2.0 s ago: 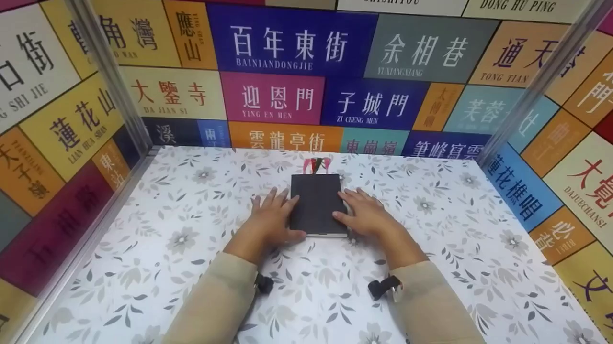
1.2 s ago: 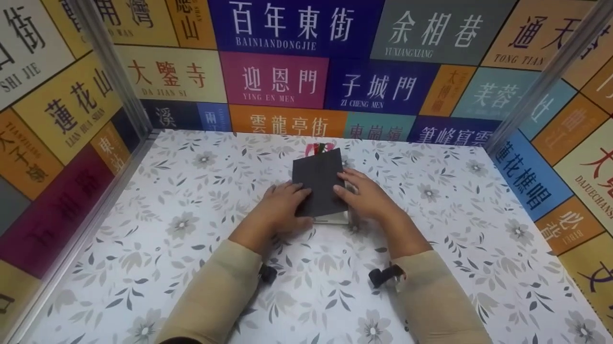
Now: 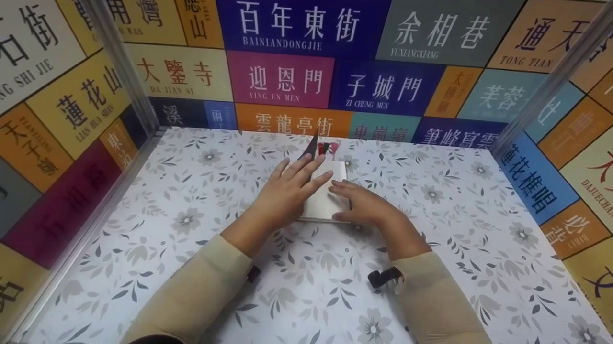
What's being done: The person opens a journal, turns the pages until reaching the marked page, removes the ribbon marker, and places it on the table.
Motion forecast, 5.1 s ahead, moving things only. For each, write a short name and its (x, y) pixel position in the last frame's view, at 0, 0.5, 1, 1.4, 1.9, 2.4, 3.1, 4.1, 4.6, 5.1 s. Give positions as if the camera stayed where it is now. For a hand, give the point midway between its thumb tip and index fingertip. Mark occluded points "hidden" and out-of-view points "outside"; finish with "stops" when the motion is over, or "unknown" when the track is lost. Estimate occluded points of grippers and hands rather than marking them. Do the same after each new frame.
black journal with white pages: (321, 190) (308, 188) (300, 187) stops
left hand: (322, 181) (297, 183) (285, 187) (285, 188) (283, 192) (286, 196) stops
right hand: (337, 197) (336, 206) (337, 206) (336, 205) (339, 208) (342, 211) (343, 211) (349, 194) (343, 180) (335, 177)

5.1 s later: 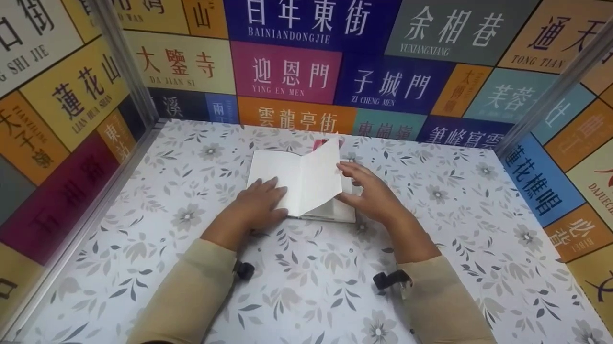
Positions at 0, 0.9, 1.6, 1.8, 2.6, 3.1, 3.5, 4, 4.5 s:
left hand: (293, 194) (306, 180) (299, 170) (297, 170) (296, 186) unknown
right hand: (341, 175) (318, 186) (317, 190) (325, 189) (344, 205) (344, 210) (345, 210) (347, 207) (345, 190)

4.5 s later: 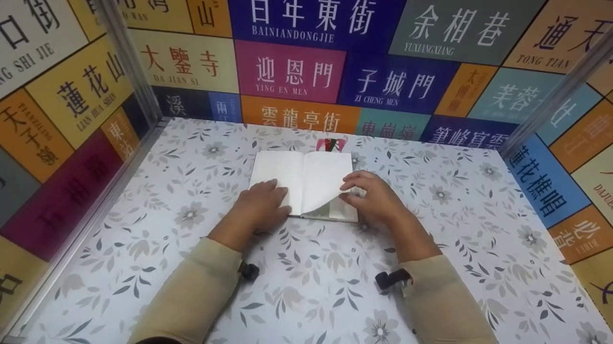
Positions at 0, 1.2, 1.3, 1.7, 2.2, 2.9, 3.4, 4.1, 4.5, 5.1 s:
yellow bookmark with pink ribbon: hidden (318, 191) (318, 191) (318, 191) (318, 191) (316, 187) (321, 186) (341, 187) (347, 185) (350, 183)
left hand: (295, 193) (305, 176) (304, 176) (296, 165) (298, 175) (299, 192) stops
right hand: (348, 190) (315, 164) (312, 164) (316, 157) (321, 165) (316, 181) (319, 186) (339, 185) (353, 180) (366, 175)

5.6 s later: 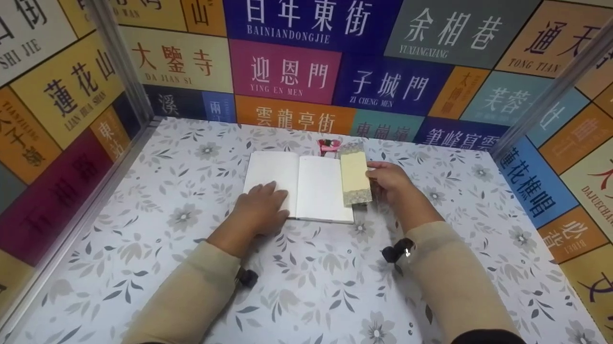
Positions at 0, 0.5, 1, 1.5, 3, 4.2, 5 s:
yellow bookmark with pink ribbon: (354, 174) (372, 169) (372, 179) stops
right hand: (371, 166) (388, 160) (388, 172) (389, 176) (353, 192) (347, 213) (349, 206)

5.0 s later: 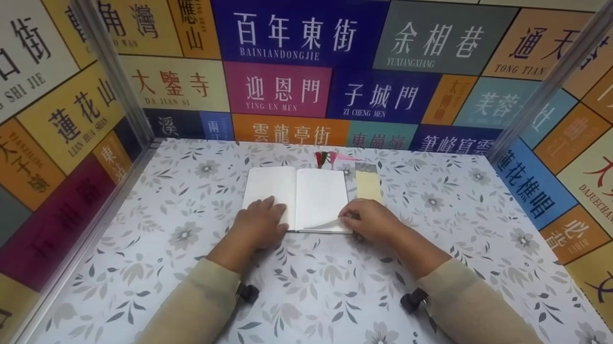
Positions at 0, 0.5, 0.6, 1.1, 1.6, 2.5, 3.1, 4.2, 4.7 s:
left hand: (292, 210) (293, 210) (293, 209) (298, 209) (299, 205) (294, 189) (294, 188) (294, 200) (290, 204)
right hand: (347, 216) (346, 208) (345, 206) (335, 192) (320, 182) (301, 178) (325, 188) (339, 201) (339, 209)

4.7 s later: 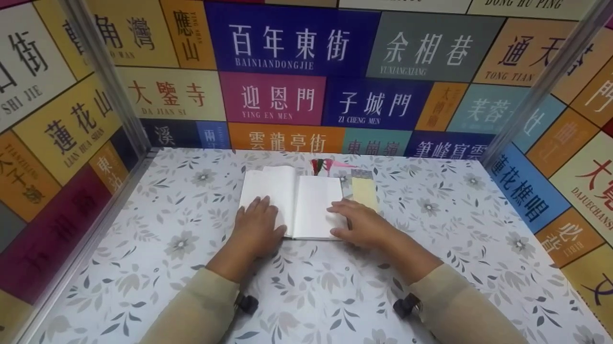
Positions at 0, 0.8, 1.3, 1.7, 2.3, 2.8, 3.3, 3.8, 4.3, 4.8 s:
right hand: (336, 216) (337, 226) (337, 227) (339, 229) (344, 224) (344, 218) (342, 208) (333, 198) (318, 191) (302, 189)

